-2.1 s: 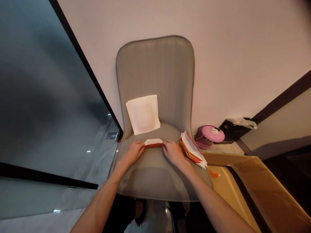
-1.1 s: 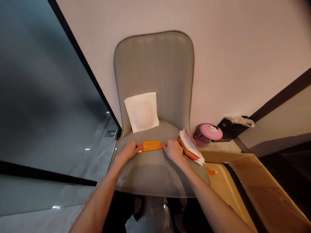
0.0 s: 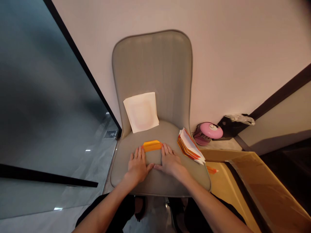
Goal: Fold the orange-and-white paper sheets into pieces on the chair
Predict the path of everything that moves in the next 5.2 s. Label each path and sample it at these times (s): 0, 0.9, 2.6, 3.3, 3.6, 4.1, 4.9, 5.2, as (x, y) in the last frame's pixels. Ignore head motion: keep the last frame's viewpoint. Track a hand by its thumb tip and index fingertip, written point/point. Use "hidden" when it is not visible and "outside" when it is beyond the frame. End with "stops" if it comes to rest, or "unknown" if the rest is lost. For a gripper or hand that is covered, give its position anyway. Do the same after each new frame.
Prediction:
folded orange-and-white paper piece: (152, 146) (152, 146) (183, 135) (181, 134) (182, 135) (181, 136) (182, 137) (183, 135)
left hand: (152, 163)/(145, 149) (142, 150)/(141, 151) (186, 155)/(194, 152) (177, 150)/(182, 144) (180, 147)/(181, 141) (180, 146)/(177, 138) (177, 147)/(180, 139) (178, 150)/(187, 139)
right hand: (154, 166)/(161, 146) (158, 155)/(162, 143) (181, 137)/(185, 133) (181, 136)/(183, 135) (181, 138)/(185, 135) (178, 140)/(184, 135) (182, 140)/(187, 135) (185, 142)/(188, 135)

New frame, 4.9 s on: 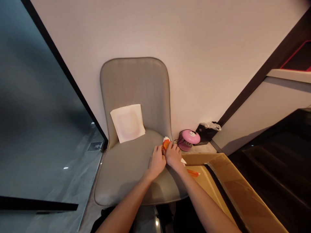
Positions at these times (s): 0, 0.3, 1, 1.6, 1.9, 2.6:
folded orange-and-white paper piece: (167, 145) (168, 143) (170, 146) (170, 151) stops
left hand: (162, 155)/(165, 147) (163, 158)/(171, 147) (173, 147)/(170, 140) (167, 136)/(161, 132) (165, 133)/(160, 131) (163, 135)/(162, 133)
right hand: (167, 149)/(171, 143) (169, 150)/(172, 143) (166, 154)/(171, 145) (166, 156)/(174, 147) stops

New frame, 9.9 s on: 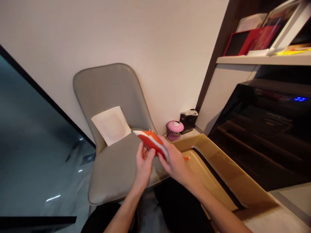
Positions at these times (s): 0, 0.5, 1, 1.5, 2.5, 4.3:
folded orange-and-white paper piece: (152, 142) (127, 143) (128, 146) (135, 142) (135, 145) (159, 174)
left hand: (154, 146)/(150, 138) (125, 145)/(125, 137) (124, 151)/(121, 138) (126, 148)/(127, 149) (124, 148)/(125, 148) (115, 164)/(123, 155)
right hand: (160, 154)/(158, 136) (134, 157)/(129, 139) (140, 154)/(131, 151) (146, 145)/(145, 142) (146, 146)/(146, 147) (175, 184)/(169, 182)

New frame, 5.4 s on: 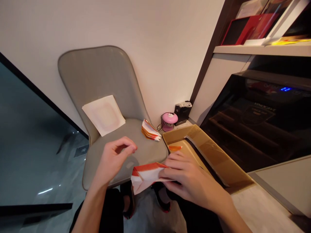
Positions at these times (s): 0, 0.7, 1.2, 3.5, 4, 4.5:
folded orange-and-white paper piece: (148, 176) (159, 146) (156, 146) (142, 138) (144, 138) hidden
left hand: (138, 145)/(137, 152) (138, 150)/(143, 146) (140, 151)/(140, 157) (141, 142)/(140, 144) (144, 142)/(144, 145) (147, 149)/(146, 154)
right hand: (160, 178)/(162, 184) (169, 152)/(167, 153) (166, 151)/(166, 153) unknown

